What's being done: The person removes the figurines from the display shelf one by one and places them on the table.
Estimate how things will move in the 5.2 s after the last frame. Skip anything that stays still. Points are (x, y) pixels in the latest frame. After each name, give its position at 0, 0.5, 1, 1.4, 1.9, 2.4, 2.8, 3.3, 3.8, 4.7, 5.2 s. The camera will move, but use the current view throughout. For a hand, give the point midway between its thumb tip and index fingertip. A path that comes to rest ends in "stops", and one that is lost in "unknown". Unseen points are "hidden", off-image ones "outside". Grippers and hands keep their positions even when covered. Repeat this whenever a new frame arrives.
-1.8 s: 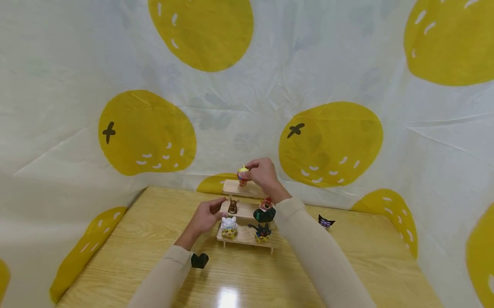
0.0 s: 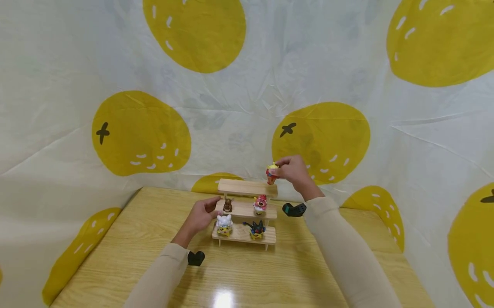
red and yellow figurine: (272, 174) (279, 177) (286, 178) (291, 180) (296, 184) (298, 187) (298, 190) (299, 194) (299, 197) (300, 202) (300, 204)
right hand: (276, 169) (284, 172) (291, 173) (296, 175) (302, 179) (303, 182) (303, 185) (303, 189) (305, 192) (305, 197) (304, 200)

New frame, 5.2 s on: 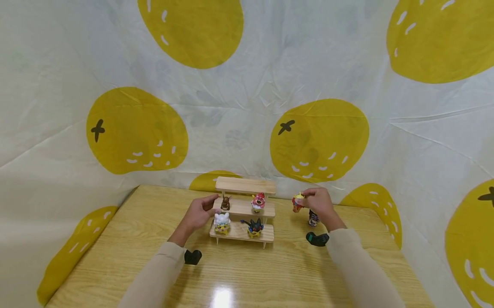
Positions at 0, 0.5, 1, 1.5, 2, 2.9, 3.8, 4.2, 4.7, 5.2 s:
right hand: (303, 198) (302, 200) (301, 201) (301, 203) (301, 204) stops

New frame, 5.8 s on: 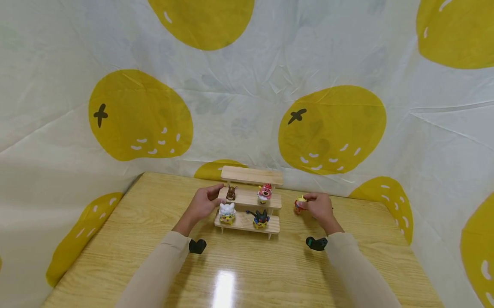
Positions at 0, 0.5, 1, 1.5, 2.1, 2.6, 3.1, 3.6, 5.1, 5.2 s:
right hand: (306, 200) (305, 201) (306, 201) (305, 202) (305, 205) (308, 201) (313, 198) (310, 200) (274, 195) (272, 194)

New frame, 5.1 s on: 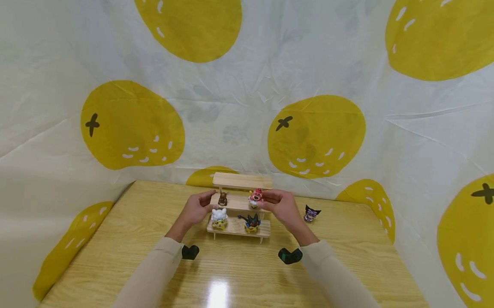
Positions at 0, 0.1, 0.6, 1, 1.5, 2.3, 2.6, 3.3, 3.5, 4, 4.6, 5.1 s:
pink bear figurine: (255, 198) (255, 198) (255, 199) (255, 198) (260, 199) (277, 201) (282, 203) (294, 208) (297, 209) (299, 212) (303, 214) (305, 215)
right hand: (264, 198) (262, 198) (258, 197) (258, 196) (262, 196) (279, 200) (284, 200) (296, 206) (300, 207) (302, 210) (306, 212) (309, 213)

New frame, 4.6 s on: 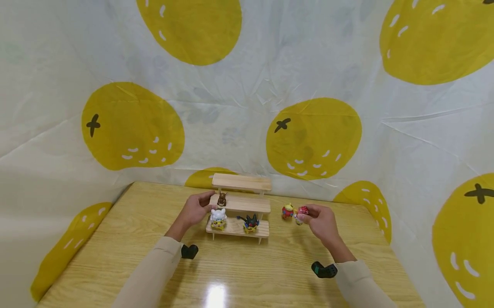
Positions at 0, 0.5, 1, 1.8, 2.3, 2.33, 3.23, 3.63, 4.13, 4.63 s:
pink bear figurine: (301, 215) (303, 215) (304, 217) (306, 219) (307, 219) stops
right hand: (304, 213) (306, 213) (307, 214) (309, 216) (311, 217) (311, 217) (313, 217) stops

